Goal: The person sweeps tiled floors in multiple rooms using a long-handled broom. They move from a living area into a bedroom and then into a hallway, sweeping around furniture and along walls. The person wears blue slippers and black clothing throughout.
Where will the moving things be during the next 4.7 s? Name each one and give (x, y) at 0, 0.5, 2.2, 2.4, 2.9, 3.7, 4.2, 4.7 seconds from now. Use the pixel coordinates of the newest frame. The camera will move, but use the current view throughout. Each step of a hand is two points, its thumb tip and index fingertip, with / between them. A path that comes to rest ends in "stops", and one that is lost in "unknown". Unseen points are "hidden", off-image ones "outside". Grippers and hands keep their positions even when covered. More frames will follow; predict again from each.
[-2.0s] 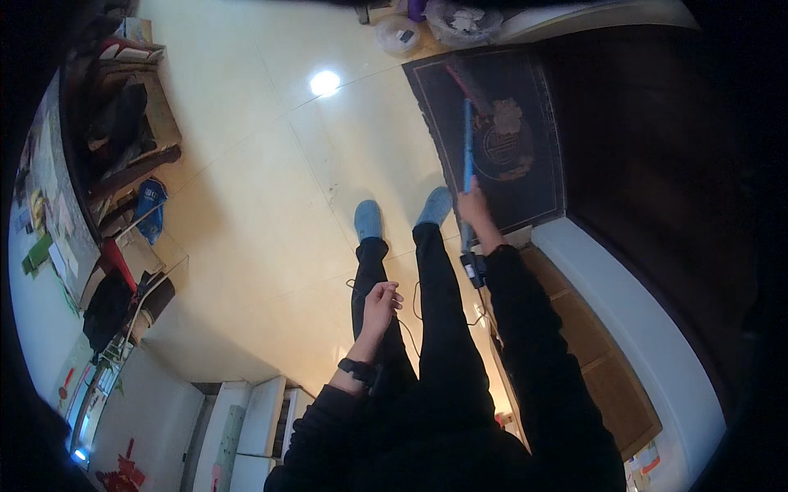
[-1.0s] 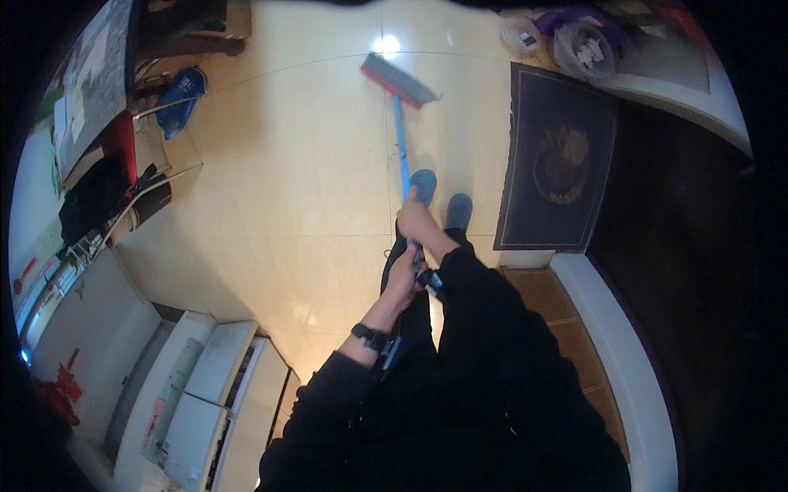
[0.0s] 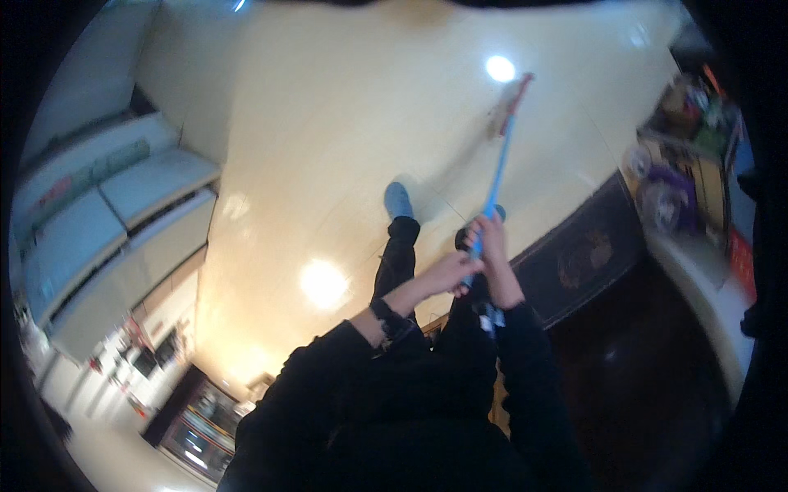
blue-handled broom with red head: (505, 150) (354, 181) (438, 105) (404, 111) (457, 121) (559, 43) (514, 148) (485, 178)
left hand: (479, 262)/(475, 272) (364, 277)/(370, 282) (323, 212)/(332, 215) (329, 227)/(336, 231) (372, 221)/(377, 225) (425, 195)/(428, 202) (409, 205)/(413, 213) (340, 252)/(344, 256)
right hand: (479, 217)/(481, 217) (416, 248)/(422, 241) (484, 176)/(491, 185) (458, 209)/(466, 207) (533, 187)/(536, 189) (581, 102)/(581, 94) (544, 265)/(553, 242) (439, 202)/(439, 204)

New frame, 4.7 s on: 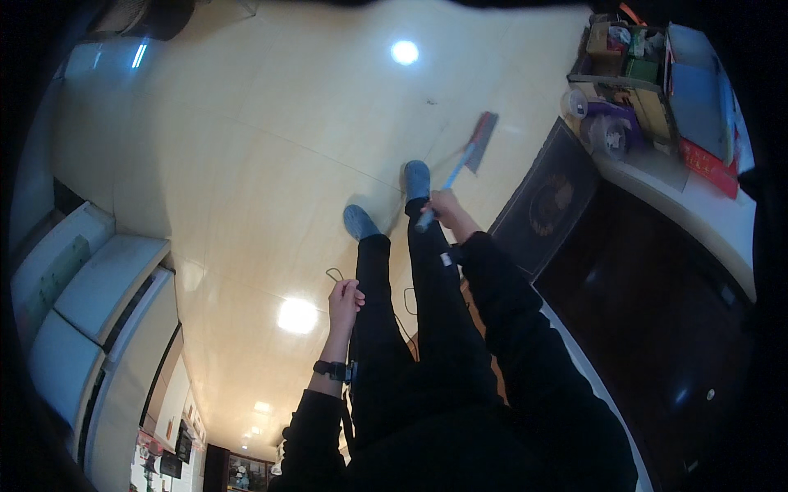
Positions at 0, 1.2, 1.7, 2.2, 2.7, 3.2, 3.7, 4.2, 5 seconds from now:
blue-handled broom with red head: (461, 164) (422, 144) (415, 134) (141, 117) (43, 137) hidden hidden hidden hidden
left hand: (354, 281)/(358, 283) (378, 268)/(383, 270) (300, 254)/(308, 256) (104, 293)/(114, 289) (39, 263)/(45, 259) unknown
right hand: (424, 199)/(425, 201) (487, 201)/(478, 191) (509, 203)/(500, 181) (189, 115)/(194, 108) (44, 123)/(48, 121) unknown

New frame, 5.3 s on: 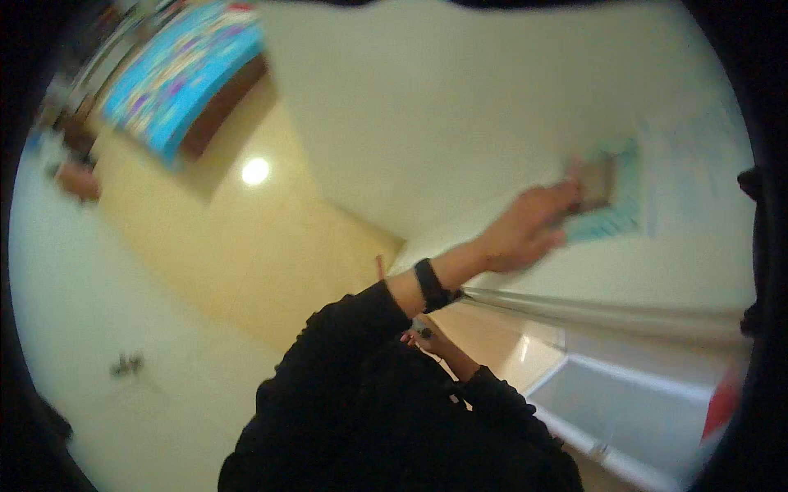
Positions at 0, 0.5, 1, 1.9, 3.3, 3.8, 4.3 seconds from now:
blue-handled broom with red head: (415, 325) (327, 279) (196, 255) (95, 176) (77, 115) (82, 95) (95, 70)
left hand: (557, 239)/(569, 197) (313, 300)/(313, 298) (189, 272)/(195, 271) (94, 187)/(99, 188) (72, 119)/(73, 119) (78, 100)/(78, 100) (86, 78)/(87, 77)
right hand: (405, 329)/(403, 320) (340, 279)/(333, 283) (210, 247)/(214, 252) (100, 172)/(103, 176) (77, 123)/(78, 126) (81, 101)/(83, 103) (93, 80)/(93, 82)

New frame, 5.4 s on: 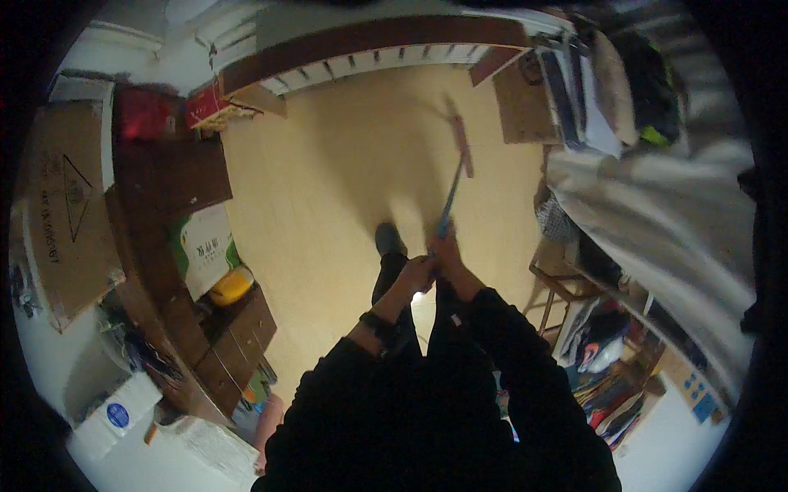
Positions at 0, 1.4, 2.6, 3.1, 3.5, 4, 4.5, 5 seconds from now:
blue-handled broom with red head: (454, 184) (310, 280) (284, 260) (348, 369) (335, 312) (396, 386) (395, 367) (370, 227)
left hand: (435, 259)/(435, 269) (372, 325)/(372, 321) (337, 290)/(342, 285) (391, 380)/(394, 376) (384, 333)/(391, 325) (422, 383)/(424, 374) (344, 363)/(343, 352) (323, 272)/(319, 268)
right hand: (429, 237)/(433, 232) (364, 318)/(359, 290) (341, 269)/(328, 251) (392, 369)/(378, 351) (378, 309)/(375, 298) (422, 370)/(410, 361) (342, 359)/(343, 356) (342, 274)/(343, 275)

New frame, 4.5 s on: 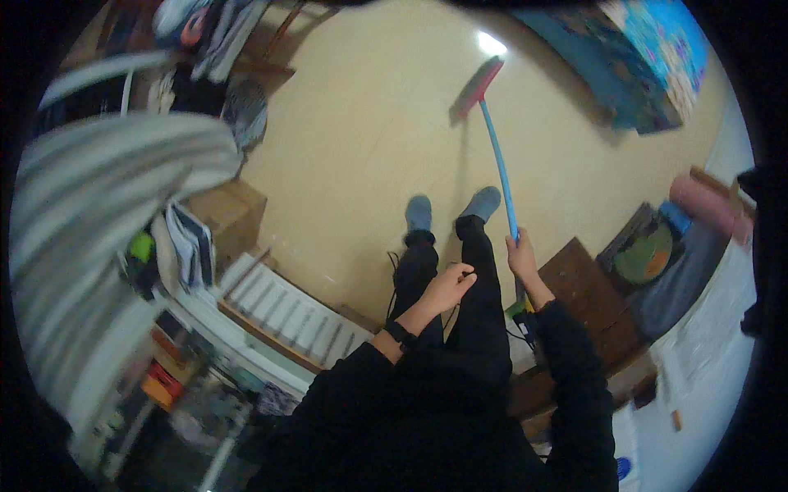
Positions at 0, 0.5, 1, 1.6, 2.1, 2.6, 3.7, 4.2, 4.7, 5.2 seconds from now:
blue-handled broom with red head: (492, 135) (371, 277) (462, 129) (324, 267) (356, 131) (293, 148) (468, 31) outside (479, 19) outside
left hand: (473, 276)/(470, 269) (404, 319)/(409, 317) (424, 295)/(426, 291) (349, 294)/(356, 291) (332, 267)/(341, 264) (323, 255)/(334, 254) (318, 73)/(324, 74) (312, 21)/(318, 26) (325, 4)/(332, 7) (329, 37)/(333, 44)
right hand: (505, 237)/(511, 227) (421, 275)/(424, 271) (548, 158)/(561, 153) (360, 243)/(361, 239) (423, 153)/(435, 147) (348, 134)/(352, 130) (526, 87)/(533, 94) outside (522, 63)/(529, 73) (422, 22)/(428, 26)

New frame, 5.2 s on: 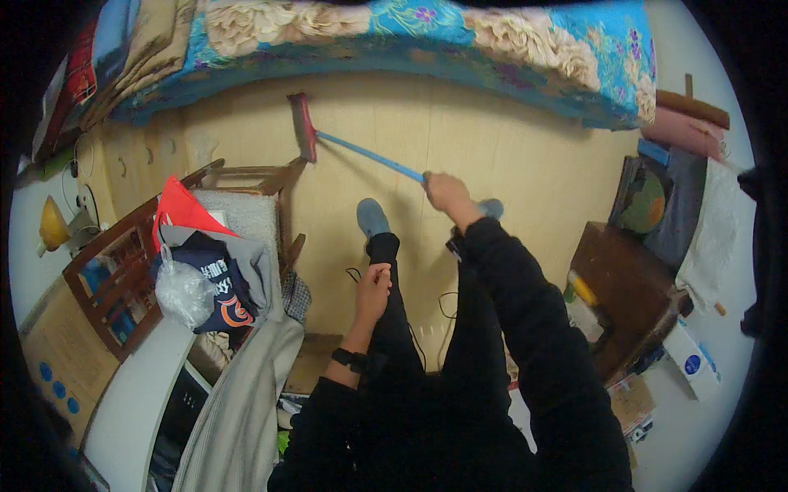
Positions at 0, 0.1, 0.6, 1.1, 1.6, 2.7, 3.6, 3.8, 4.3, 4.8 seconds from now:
blue-handled broom with red head: (357, 149) (387, 136) (563, 176) (525, 182) (612, 213) (647, 164) (657, 198) (651, 189) (668, 87) (678, 120)
left hand: (387, 269)/(389, 267) (396, 266)/(396, 265) (499, 266)/(496, 264) (513, 257)/(507, 258) (584, 259)/(577, 259) (653, 174)/(647, 177) (660, 206)/(660, 210) (659, 183)/(659, 184) (683, 108)/(683, 111) (684, 124)/(684, 125)
right hand: (435, 185)/(438, 182) (463, 184)/(465, 181) (587, 254)/(587, 251) (564, 230)/(563, 231) (605, 276)/(605, 276) (629, 157)/(620, 162) (643, 194)/(638, 193) (634, 176)/(632, 177) (657, 91)/(649, 90) (665, 118)/(662, 120)

